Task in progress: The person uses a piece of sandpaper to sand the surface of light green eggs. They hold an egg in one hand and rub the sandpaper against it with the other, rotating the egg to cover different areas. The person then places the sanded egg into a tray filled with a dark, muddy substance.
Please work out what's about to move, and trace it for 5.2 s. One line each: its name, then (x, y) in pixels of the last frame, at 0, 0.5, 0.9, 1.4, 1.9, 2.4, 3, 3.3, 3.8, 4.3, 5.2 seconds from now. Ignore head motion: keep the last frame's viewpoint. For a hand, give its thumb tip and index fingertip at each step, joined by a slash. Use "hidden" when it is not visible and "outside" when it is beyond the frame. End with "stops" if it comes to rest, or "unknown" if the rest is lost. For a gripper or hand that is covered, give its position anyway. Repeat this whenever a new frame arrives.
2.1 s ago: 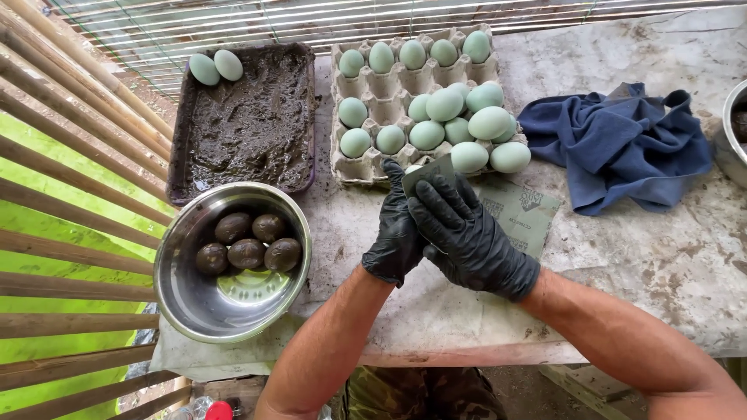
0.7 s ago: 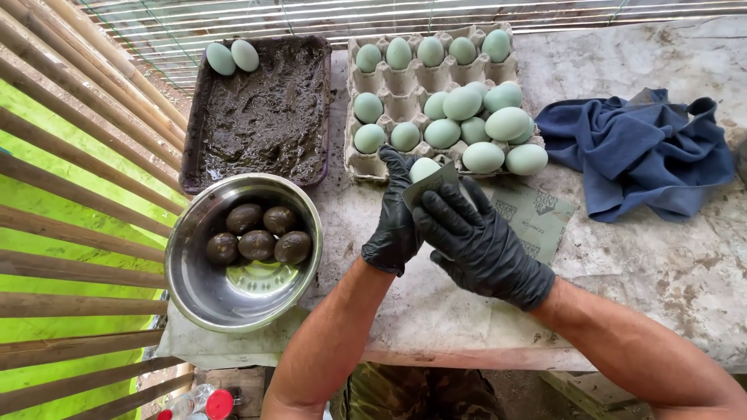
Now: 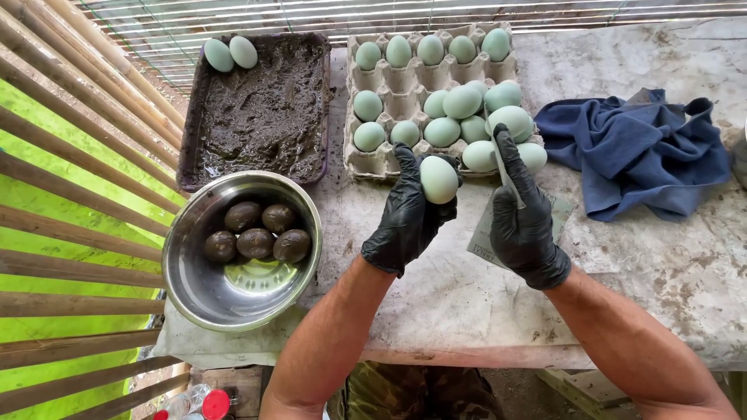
light green egg: (438, 180) (436, 177) (425, 170) (426, 189) (419, 182) (423, 188) (417, 186) (414, 183) (423, 190) (422, 170) (420, 177)
small piece of sandpaper: (504, 169) (447, 174) (437, 178) (447, 164) (432, 180) (445, 166) (441, 175) (427, 193) (444, 162) (434, 175) (443, 160)
left hand: (408, 145)/(444, 163) (408, 142)/(439, 157) (400, 138)/(436, 145) (381, 150)/(433, 167) (401, 146)/(433, 167) (406, 146)/(428, 175) (392, 145)/(426, 177) (392, 140)/(430, 172) (397, 140)/(433, 168) (411, 132)/(434, 157) (403, 141)/(428, 153)
right hand: (489, 181)/(490, 140) (438, 217)/(442, 189) (433, 225)/(418, 192) (447, 218)/(431, 182) (442, 235)/(418, 205) (454, 217)/(435, 186) (450, 227)/(428, 201) (438, 246)/(413, 222) (452, 217)/(434, 183) (435, 232)/(418, 195) (434, 218)/(428, 174)

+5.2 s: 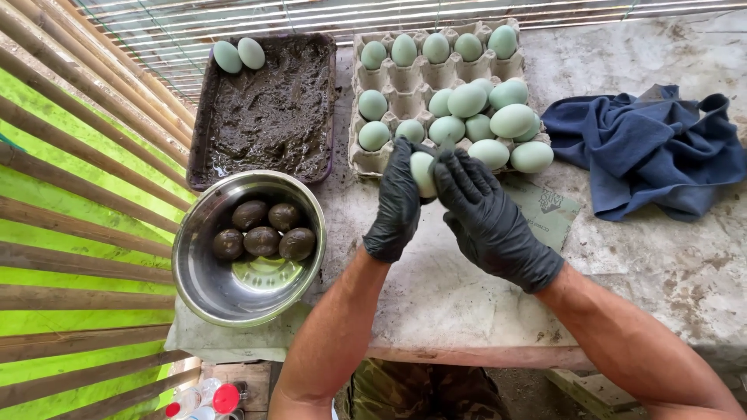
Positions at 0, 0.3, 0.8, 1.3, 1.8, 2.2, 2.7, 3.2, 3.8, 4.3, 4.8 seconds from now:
light green egg: (423, 174) (416, 172) (430, 186) (431, 192) (420, 185) (415, 182) (425, 187) (412, 175) (428, 192) (418, 190) (414, 182)
small piece of sandpaper: (445, 156) (435, 175) (443, 163) (435, 165) (436, 173) (439, 168) (442, 152) (425, 170) (436, 162) (424, 166) (431, 171)
left hand: (405, 137)/(431, 150) (392, 129)/(422, 145) (433, 158)/(439, 161) (408, 147)/(436, 164) (387, 143)/(433, 168) (377, 142)/(423, 158) (390, 149)/(434, 164) (371, 139)/(424, 156) (400, 136)/(438, 170) (381, 135)/(428, 167) (379, 135)/(425, 156)
right hand: (436, 215)/(429, 171) (435, 234)/(417, 198) (444, 217)/(431, 174) (440, 227)/(424, 181) (446, 235)/(422, 196) (443, 225)/(421, 192) (444, 203)/(431, 164) (426, 221)/(408, 188) (445, 202)/(428, 168) (437, 217)/(415, 184) (443, 220)/(422, 184)

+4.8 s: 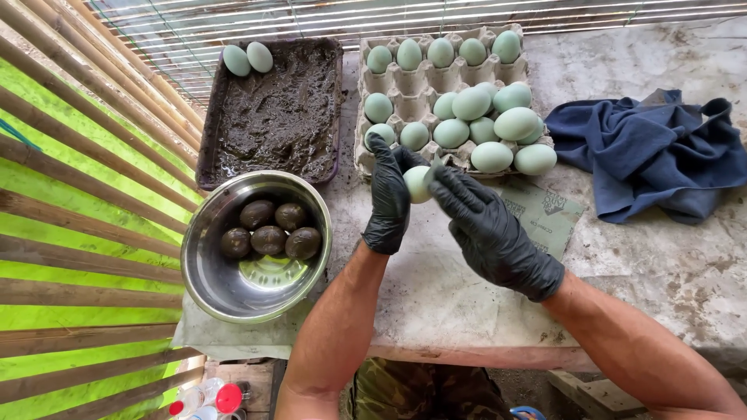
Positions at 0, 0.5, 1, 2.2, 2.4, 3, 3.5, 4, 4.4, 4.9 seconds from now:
light green egg: (418, 183) (426, 186) (424, 187) (428, 157) (437, 152) (448, 177) (441, 172) (428, 164) (431, 159) (434, 168)
small piece of sandpaper: (435, 171) (439, 159) (434, 160) (479, 150) (446, 165) (462, 141) (461, 154) (448, 170) (441, 171) (444, 158)
left hand: (384, 137)/(428, 158) (386, 138)/(436, 162) (408, 141)/(436, 171) (411, 125)/(424, 140) (426, 127)/(435, 128) (469, 163)/(459, 141) (424, 138)/(447, 151) (409, 133)/(432, 142) (430, 158)/(413, 135) (420, 128)/(442, 130)
right hand: (447, 220)/(426, 185) (447, 201)/(431, 166) (435, 210)/(422, 171) (477, 184)/(476, 137) (439, 215)/(429, 175) (454, 193)/(453, 143) (444, 209)/(449, 161) (428, 226)/(432, 179) (426, 229)/(425, 184) (435, 208)/(439, 162)

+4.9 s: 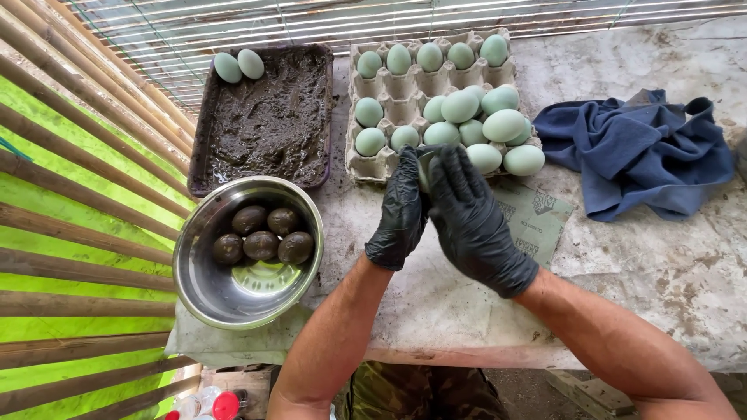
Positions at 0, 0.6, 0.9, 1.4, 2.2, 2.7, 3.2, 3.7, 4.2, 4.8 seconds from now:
light green egg: (425, 171) (423, 166) (431, 161) (433, 162) (417, 166) (416, 171) (421, 184) (467, 218) (450, 185) (431, 165)
small piece of sandpaper: (434, 161) (443, 170) (450, 147) (431, 176) (463, 174) (473, 179) (457, 167) (495, 209) (473, 186) (478, 159)
left hand: (410, 132)/(432, 134) (414, 146)/(426, 138) (443, 145)/(436, 130) (425, 146)/(434, 140) (411, 141)/(417, 141) (449, 164)/(432, 163) (429, 152)/(426, 167) (476, 186)/(478, 195) (445, 169)/(454, 160) (418, 146)/(432, 142)
right hand: (426, 210)/(429, 166) (427, 221)/(434, 174) (431, 212)/(438, 165) (422, 227)/(426, 180) (486, 174)/(481, 164) (503, 161)/(489, 157) (454, 255)/(485, 176) (452, 208)/(480, 189) (473, 186)/(458, 162) (472, 169)/(459, 133)

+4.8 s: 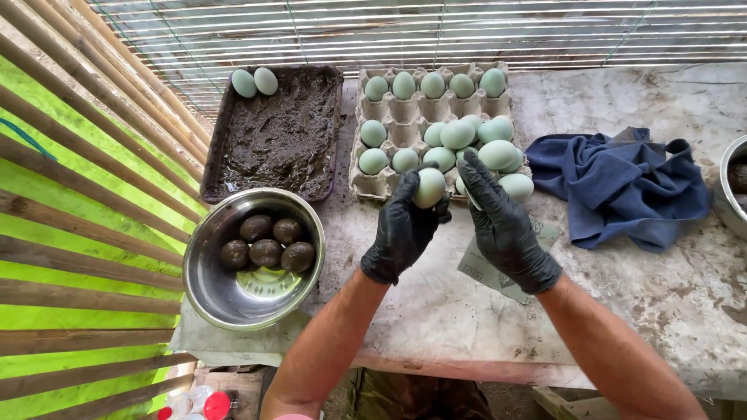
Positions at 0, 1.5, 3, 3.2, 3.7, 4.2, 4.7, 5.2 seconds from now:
light green egg: (428, 188) (416, 208) (404, 200) (402, 203) (401, 200) (400, 200) (404, 204) (398, 197)
small piece of sandpaper: (470, 187) (432, 186) (442, 191) (443, 187) (444, 194) (433, 201) (442, 186) (409, 212)
left hand: (418, 170)/(430, 166) (409, 182)/(423, 192) (403, 171)/(413, 179) (402, 172)/(413, 182) (392, 172)/(409, 177) (395, 175)/(411, 183) (403, 178)/(416, 184) (394, 171)/(409, 177)
right hand: (465, 195)/(454, 163) (429, 213)/(417, 182) (413, 230)/(397, 212) (420, 225)/(405, 204) (423, 230)/(403, 215) (413, 238)/(391, 227) (422, 224)/(401, 204) (406, 227)/(387, 211)

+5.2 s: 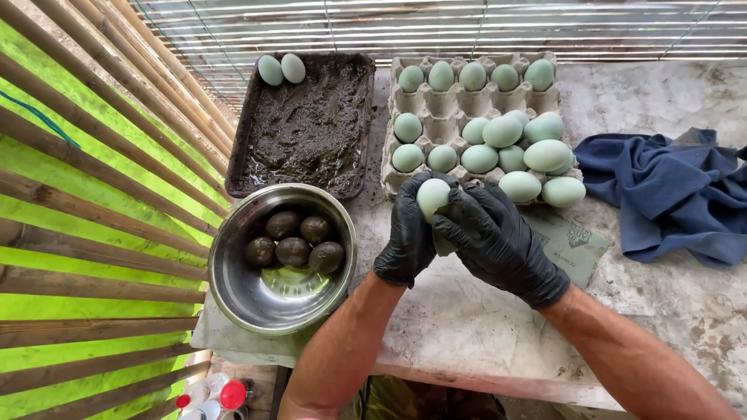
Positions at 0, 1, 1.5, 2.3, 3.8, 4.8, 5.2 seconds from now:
small piece of sandpaper: (451, 217) (468, 208) (459, 221) (460, 215) (451, 224) (447, 228) (471, 218)
left hand: (430, 170)/(447, 177) (444, 174)/(458, 187) (435, 174)/(457, 184) (436, 167)/(453, 180) (443, 172)/(450, 178) (452, 175)/(460, 184) (450, 176)/(462, 187)
right hand: (446, 233)/(427, 216) (452, 239)/(439, 207) (449, 242)/(439, 227) (452, 236)/(441, 218) (456, 232)/(436, 220) (455, 241)/(432, 228) (480, 229)/(463, 205)

